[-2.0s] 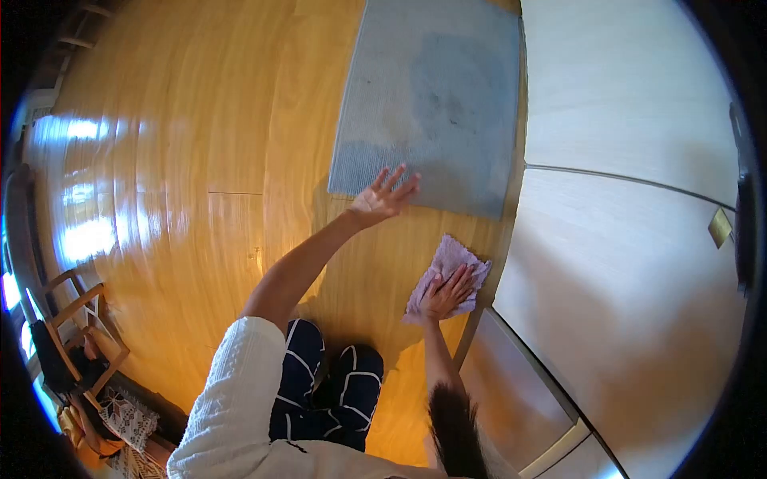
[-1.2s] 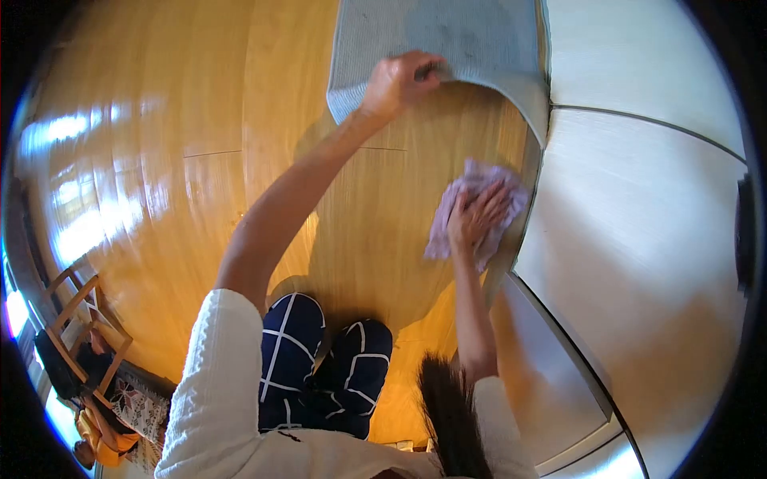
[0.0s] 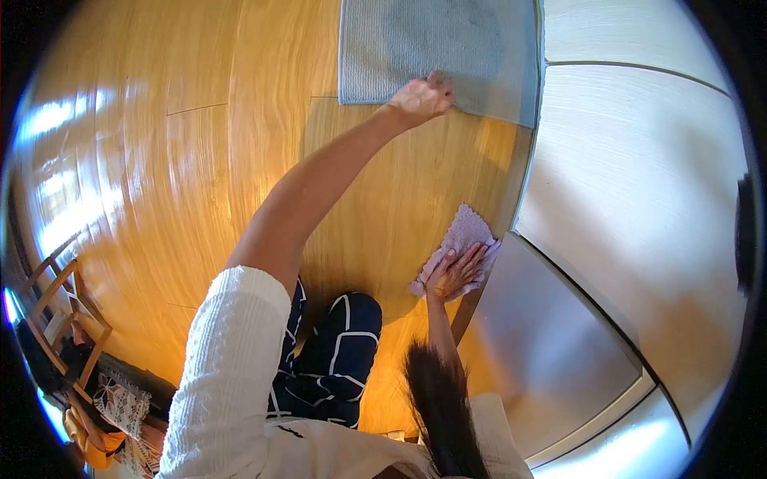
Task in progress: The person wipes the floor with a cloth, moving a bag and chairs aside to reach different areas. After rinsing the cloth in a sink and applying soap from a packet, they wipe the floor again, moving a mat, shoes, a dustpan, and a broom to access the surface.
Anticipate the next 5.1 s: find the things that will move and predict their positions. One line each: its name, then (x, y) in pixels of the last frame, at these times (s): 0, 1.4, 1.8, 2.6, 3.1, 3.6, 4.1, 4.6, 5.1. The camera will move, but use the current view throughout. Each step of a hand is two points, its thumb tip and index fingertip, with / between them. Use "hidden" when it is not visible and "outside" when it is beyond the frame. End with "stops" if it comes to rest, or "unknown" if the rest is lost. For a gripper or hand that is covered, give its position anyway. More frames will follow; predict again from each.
pink cloth: (459, 251) (272, 216) (295, 137) (256, 37) (163, 179) (405, 306) (399, 331) (402, 335) (397, 322)
gray ribbed floor mat: (439, 48) (471, 15) stops
left hand: (438, 104)/(445, 98) (167, 223)/(151, 226) (172, 225)/(154, 228) (182, 225)/(155, 226) (170, 223)/(150, 226) outside outside outside (206, 429)/(184, 417)
right hand: (454, 251)/(480, 244) (272, 219)/(290, 188) (274, 114)/(306, 101) (214, 49)/(228, 17) (161, 201)/(144, 183) (381, 312)/(397, 297) (382, 359)/(386, 345) (397, 360)/(402, 350) (381, 334)/(390, 322)

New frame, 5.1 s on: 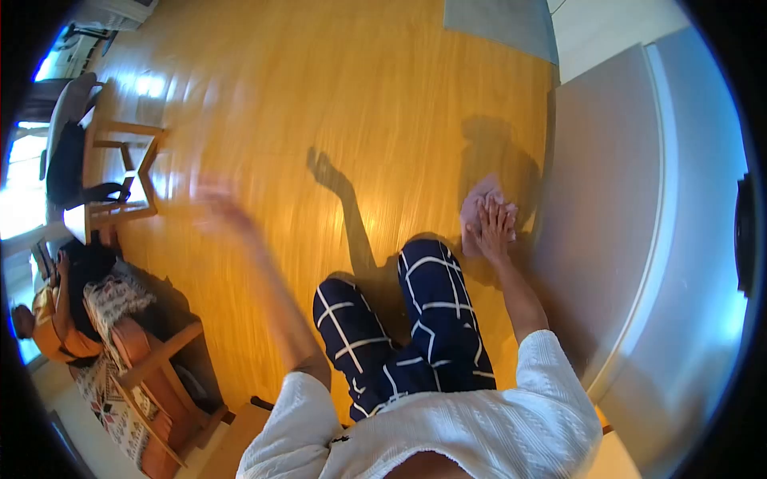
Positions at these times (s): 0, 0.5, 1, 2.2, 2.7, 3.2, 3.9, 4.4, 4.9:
pink cloth: (488, 213) (510, 121) (416, 192) (401, 198) (305, 258) (517, 217) (423, 286) (503, 230) (317, 319)
left hand: (263, 182)/(246, 161) (325, 217)/(309, 214) (271, 253)/(261, 260) (265, 285)/(259, 297) (262, 287)/(257, 298) (264, 282)/(258, 294) (345, 359)/(308, 359) (354, 370)/(330, 381) (388, 429)/(378, 437)
right hand: (473, 225)/(483, 201) (488, 111)/(501, 105) (404, 206)/(410, 184) (380, 200)/(378, 175) (308, 266)/(299, 254) (501, 213)/(517, 200) (417, 301)/(409, 285) (480, 230)/(486, 217) (308, 331)/(305, 320)

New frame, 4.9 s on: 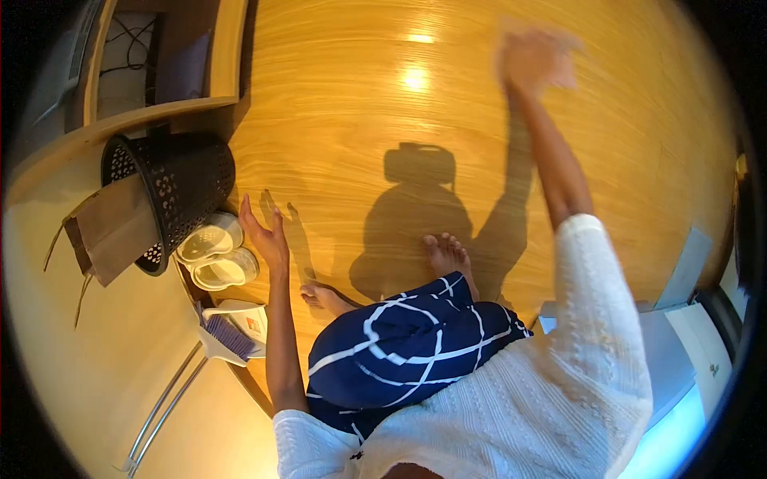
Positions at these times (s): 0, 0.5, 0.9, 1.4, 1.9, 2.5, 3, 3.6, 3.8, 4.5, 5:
pink cloth: (539, 60) (525, 158) (583, 35) (283, 81) (362, 196) (503, 283) (544, 221) (213, 252) (275, 273) (378, 276) (563, 253)
pair of white clogs: (217, 253) (217, 253) (217, 253) (217, 253) (217, 253) (206, 264) (211, 275) (219, 330) (224, 300) (221, 249) (221, 247)
left hand: (278, 206)/(249, 193) (263, 216)/(236, 194) (246, 269)/(215, 270) (256, 277)/(231, 277) (241, 270)/(219, 281) (205, 247)/(212, 265) (202, 281)/(207, 278) (212, 354)/(212, 343) (215, 313)/(214, 307) (209, 249)/(217, 258) (224, 353)/(220, 341)
right hand: (513, 37)/(532, 39) (509, 161)/(516, 141) (562, 14)/(569, 20) (261, 104)/(257, 78) (353, 206)/(343, 194) (485, 283)/(503, 273) (524, 199)/(549, 196) (213, 274)/(201, 259) (269, 291)/(254, 275) (367, 282)/(362, 262) (561, 238)/(580, 235)

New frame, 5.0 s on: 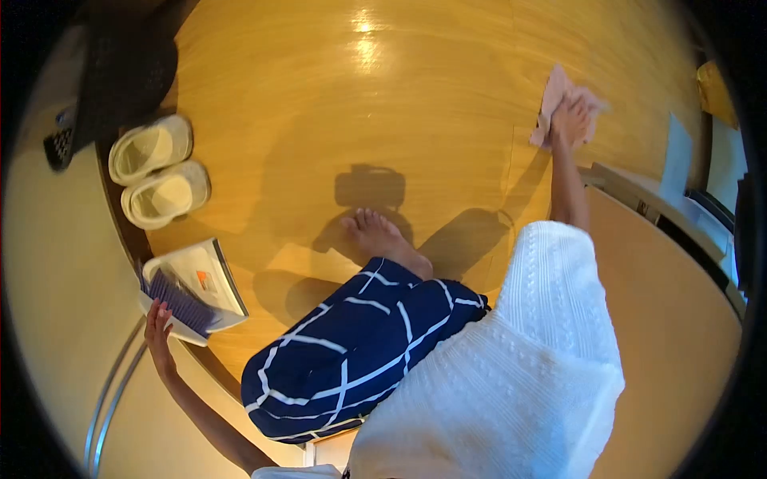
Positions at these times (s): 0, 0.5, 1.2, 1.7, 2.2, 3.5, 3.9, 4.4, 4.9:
pink cloth: (567, 110) (467, 308) (495, 170) (199, 98) (223, 223) (389, 162) (480, 300) (432, 335) (254, 334)
broom and dustpan set: (187, 296) (187, 296) (187, 300) (176, 285) (172, 285) (182, 275) stops
left hand: (159, 310)/(157, 299) (154, 352)/(146, 353) (118, 353)/(115, 349) (124, 366)/(119, 360) (126, 373)/(123, 368) (124, 339)/(115, 342) (185, 351)/(171, 354) (259, 376)/(244, 370) (279, 397)/(262, 394)
right hand: (559, 90)/(577, 90) (460, 304)/(478, 296) (478, 150)/(500, 138) (180, 107)/(178, 80) (205, 217)/(193, 210) (370, 163)/(383, 131) (471, 295)/(491, 286) (424, 329)/(446, 325) (250, 341)/(240, 331)

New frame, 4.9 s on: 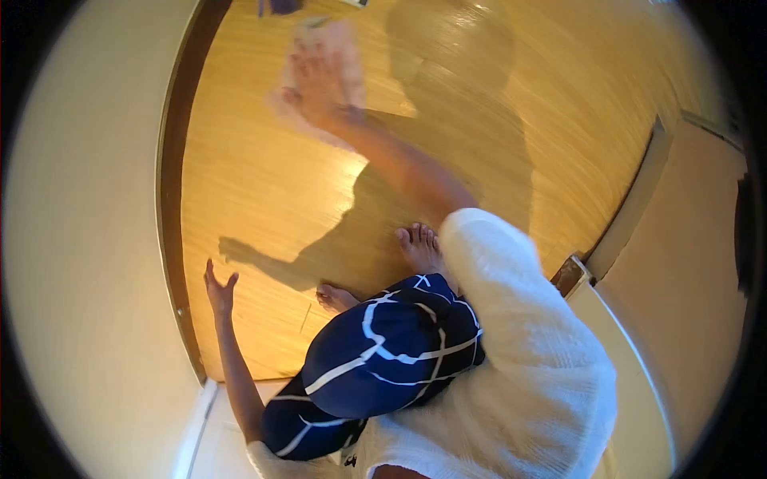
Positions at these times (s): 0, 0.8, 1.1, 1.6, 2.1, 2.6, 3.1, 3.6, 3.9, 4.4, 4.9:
pink cloth: (320, 81) (429, 2) (443, 109) (221, 80) (236, 92) (295, 200) (571, 199) (208, 156) (444, 167) (382, 127) (574, 220)
left hand: (236, 275)/(209, 257) (269, 280)/(240, 244) (271, 284)/(240, 245) (272, 282)/(237, 247) (291, 289)/(254, 255) (288, 258)/(242, 215) (290, 243)/(236, 218) (287, 243)/(234, 217) (289, 242)/(235, 217) (290, 243)/(242, 215) (268, 376)/(251, 378)
right hand: (298, 95)/(304, 60) (403, 2)/outside (422, 123)/(423, 80) (195, 106)/(193, 69) (215, 109)/(206, 84) (286, 224)/(268, 198) (553, 188)/(576, 181) (202, 178)/(192, 153) (427, 180)/(433, 150) (363, 128)/(375, 101) (544, 188)/(569, 174)

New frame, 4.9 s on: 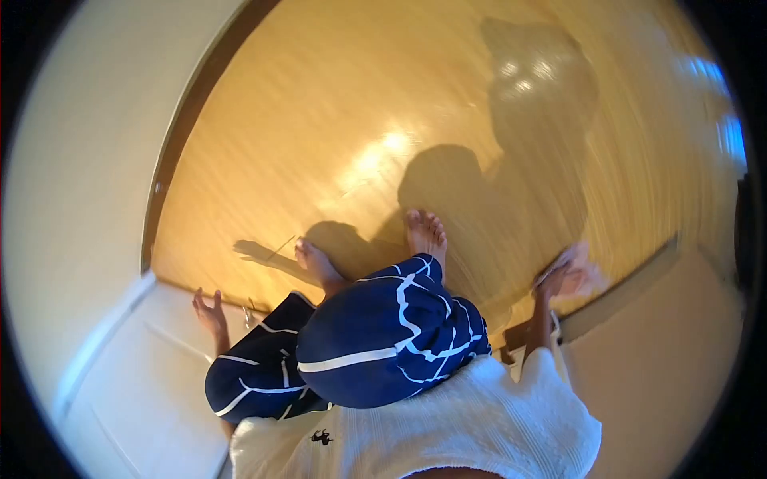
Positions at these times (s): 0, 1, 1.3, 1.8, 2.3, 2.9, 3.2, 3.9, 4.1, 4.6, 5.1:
pink cloth: (572, 273) (275, 133) (345, 98) (303, 197) (219, 169) (321, 100) (227, 170) (293, 115) (305, 119) (301, 118) (292, 101)
white paneled door: (144, 389) (154, 392) (176, 402) (191, 407) (186, 377) (163, 352) stops
left hand: (220, 293)/(201, 288) (213, 422)/(232, 439) (232, 438)/(237, 438) (238, 438)/(238, 439) (237, 420)/(227, 432) (303, 349)/(293, 348) (309, 336)/(302, 337) (296, 341)/(294, 341) (289, 341)/(288, 341) (291, 346)/(290, 345) (293, 349)/(292, 347)
right hand: (559, 234)/(585, 233) (272, 145)/(255, 125) (336, 106)/(325, 81) (321, 224)/(312, 205) (223, 178)/(203, 163) (308, 110)/(308, 76) (228, 182)/(218, 160) (289, 123)/(282, 99) (303, 122)/(297, 105) (300, 114)/(295, 111) (284, 91)/(280, 88)

